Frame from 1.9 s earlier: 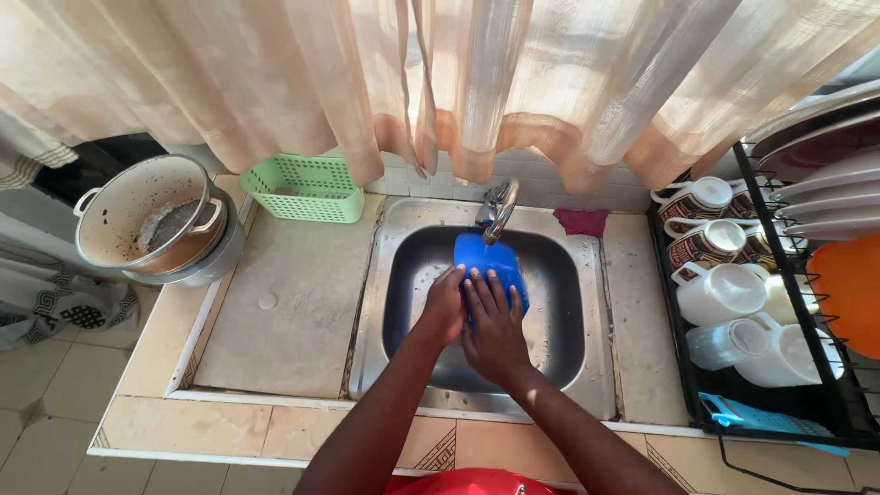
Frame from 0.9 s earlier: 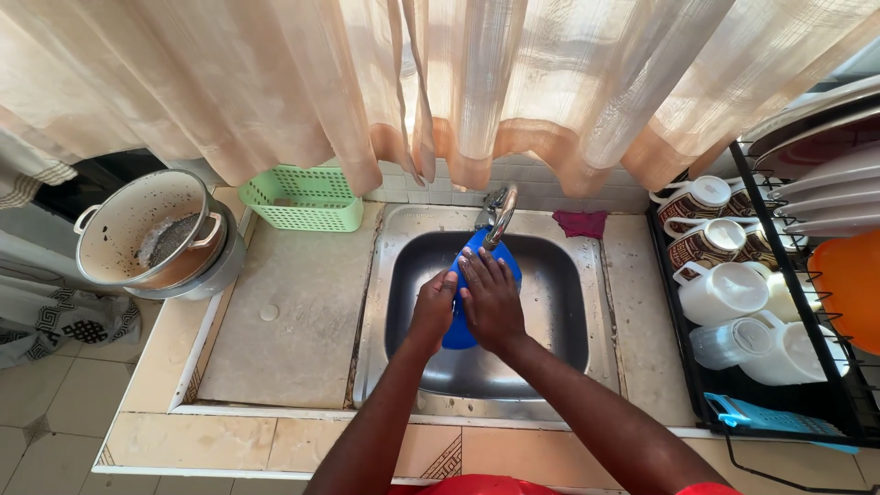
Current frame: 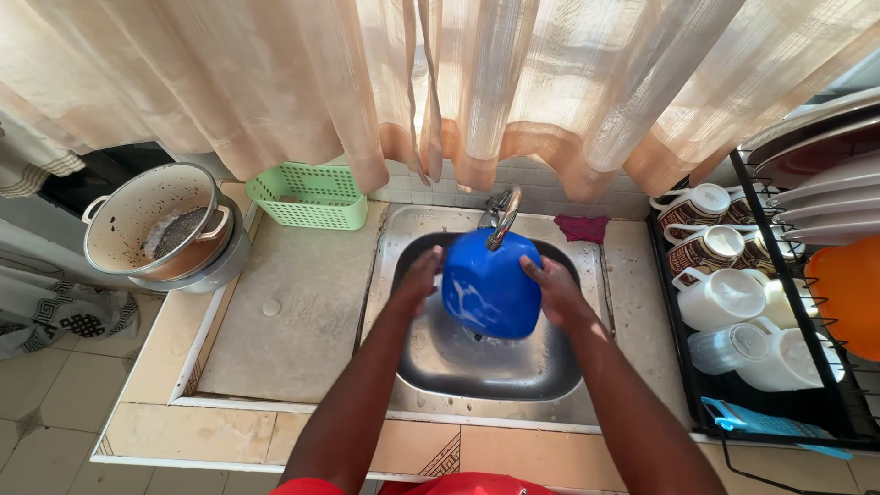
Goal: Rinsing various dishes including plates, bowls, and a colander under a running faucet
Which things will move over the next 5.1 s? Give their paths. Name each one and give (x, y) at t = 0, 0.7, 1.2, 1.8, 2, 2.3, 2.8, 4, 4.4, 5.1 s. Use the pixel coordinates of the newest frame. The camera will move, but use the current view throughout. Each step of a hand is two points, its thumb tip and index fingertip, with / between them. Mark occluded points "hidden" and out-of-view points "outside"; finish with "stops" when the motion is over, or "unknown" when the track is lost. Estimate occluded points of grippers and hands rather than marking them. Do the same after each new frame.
blue plastic bowl: (491, 283) (498, 283) (504, 267) (516, 268) (517, 271) (514, 281) (496, 278) (492, 301) (470, 291) (478, 288)
left hand: (438, 248)/(444, 249) (445, 265)/(450, 260) (449, 265)/(452, 258) (453, 270)/(455, 261) (459, 272)/(460, 263) (461, 265)/(456, 260) (503, 272)/(481, 245) (433, 259)/(446, 273) (410, 256)/(429, 271) (434, 242)/(449, 263)
right hand: (518, 256)/(516, 256) (538, 265)/(544, 261) (554, 254)/(552, 253) (582, 276)/(572, 279) (582, 289)/(571, 289) (573, 297)/(565, 292) (539, 286)/(538, 281) (533, 250)/(525, 265) (488, 244)/(491, 244) (487, 264)/(476, 238)

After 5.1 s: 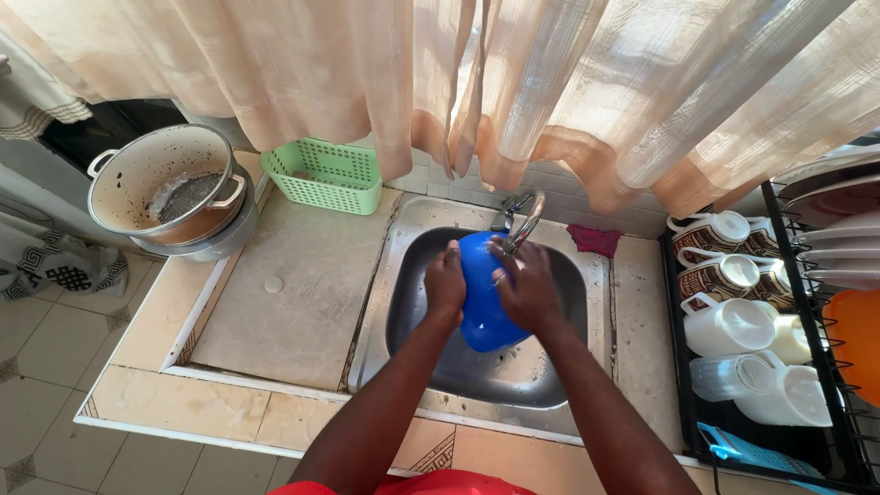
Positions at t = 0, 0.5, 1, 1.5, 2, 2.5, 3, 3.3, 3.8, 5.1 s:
blue plastic bowl: (488, 292) (490, 298) (467, 293) (482, 297) (532, 305) (496, 313) (479, 299) (496, 295) (480, 318) (472, 299)
left hand: (449, 240)/(462, 263) (473, 250)/(478, 275) (502, 350)/(479, 352) (471, 352)/(463, 331) (435, 327)/(436, 312) (417, 314)/(414, 296) (404, 299)/(408, 290) (390, 306)/(394, 297) (362, 308)/(368, 301) (493, 363)/(490, 340)
right hand: (500, 268)/(492, 240) (490, 250)/(490, 237) (504, 268)/(502, 249) (538, 283)/(536, 265) (590, 281)/(586, 265) (551, 282)/(546, 266) (519, 265)/(518, 252) (534, 261)/(535, 245) (499, 269)/(499, 252) (522, 281)/(519, 263)

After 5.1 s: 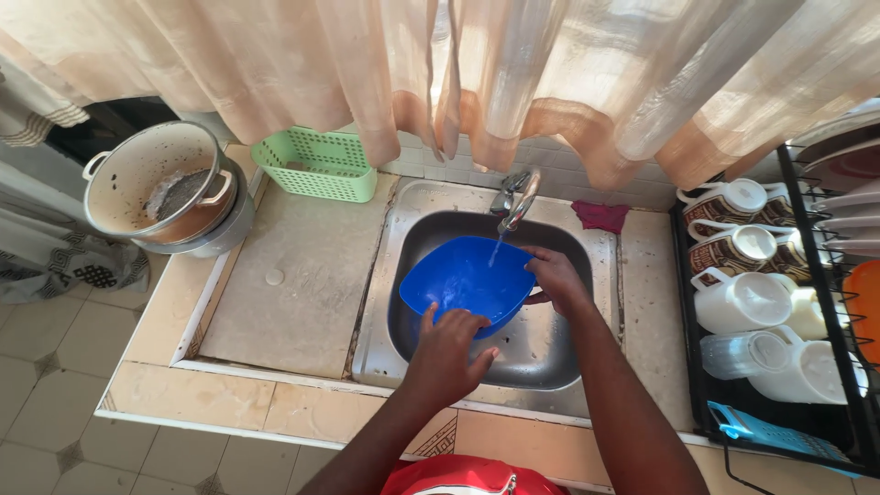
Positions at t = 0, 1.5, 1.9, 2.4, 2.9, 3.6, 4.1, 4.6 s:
blue plastic bowl: (469, 283) (476, 275) (406, 270) (370, 275) (363, 271) (579, 301) outside outside
left hand: (490, 348)/(487, 325) (424, 303)/(428, 300) (369, 337)/(376, 335) (342, 339)/(353, 332) (313, 344)/(320, 337) (498, 374)/(516, 361) outside outside
right hand: (521, 262)/(519, 243) (586, 279)/(581, 277) (590, 303)/(584, 300) (585, 318)/(576, 312) (574, 336)/(568, 328) (732, 410)/(679, 343) outside outside

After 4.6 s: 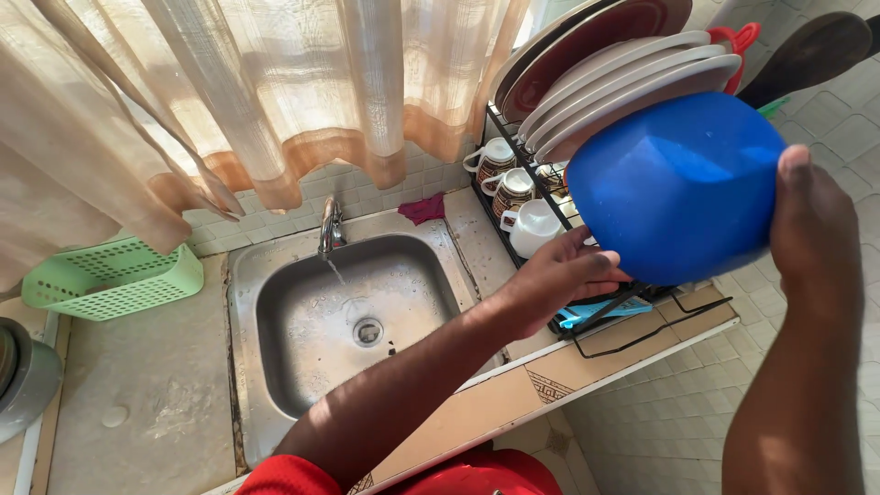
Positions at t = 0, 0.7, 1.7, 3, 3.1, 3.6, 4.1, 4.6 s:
blue plastic bowl: (677, 188) (613, 210) stops
translucent plastic cup: (553, 265) (553, 265) (526, 274) (359, 293) stops
left hand: (615, 256)/(589, 224) (455, 278)/(465, 271) (288, 374)/(299, 367) (342, 236)/(326, 235) (331, 240)/(322, 234) (341, 240)/(333, 241) (333, 244)/(339, 246) (335, 244)/(341, 249)
right hand: (801, 147)/(764, 193) (703, 203)/(693, 211) (507, 283)/(530, 251) (372, 285)/(352, 302) stops

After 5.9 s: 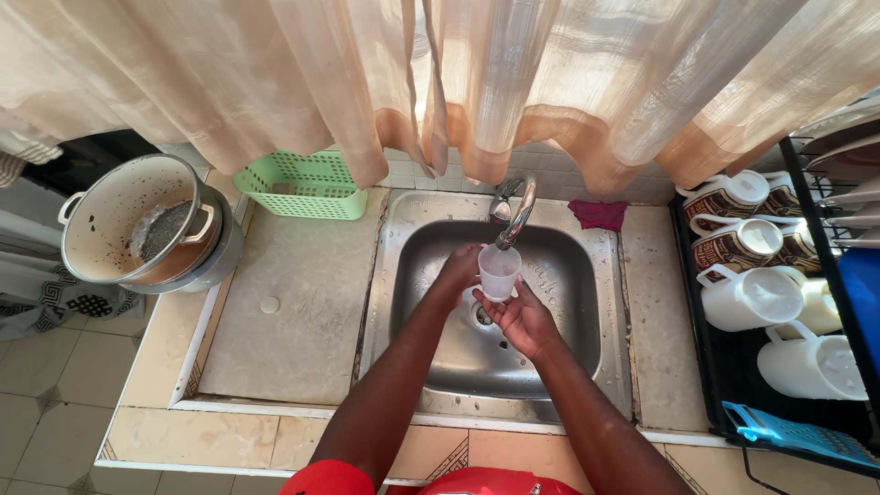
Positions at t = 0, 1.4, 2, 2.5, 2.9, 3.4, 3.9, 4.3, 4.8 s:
left hand: (485, 247)/(488, 246) (486, 217)/(480, 213) (489, 211)/(486, 210) (484, 207)/(487, 208) (482, 205)/(489, 208) (487, 211)/(487, 212) (479, 208)/(483, 214) (476, 205)/(487, 211) (468, 204)/(478, 211)
right hand: (517, 276)/(500, 274) (479, 301)/(501, 268) stops

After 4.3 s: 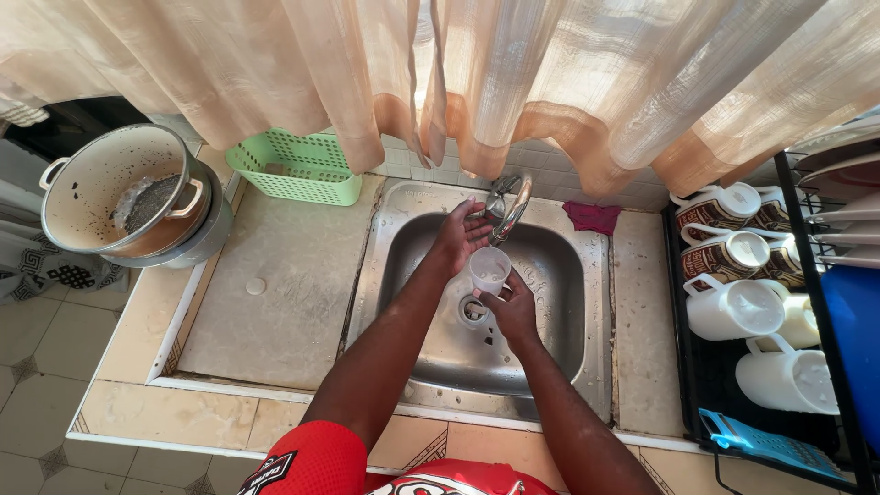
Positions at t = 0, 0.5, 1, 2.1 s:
translucent plastic cup: (490, 269) (489, 270) (488, 270) (722, 430)
left hand: (473, 197)/(484, 205) (466, 196)/(475, 204) (476, 196)/(482, 205) (495, 216)/(483, 205)
right hand: (474, 292)/(497, 261) (472, 294)/(496, 262) (473, 293)/(497, 261) (770, 372)/(643, 324)

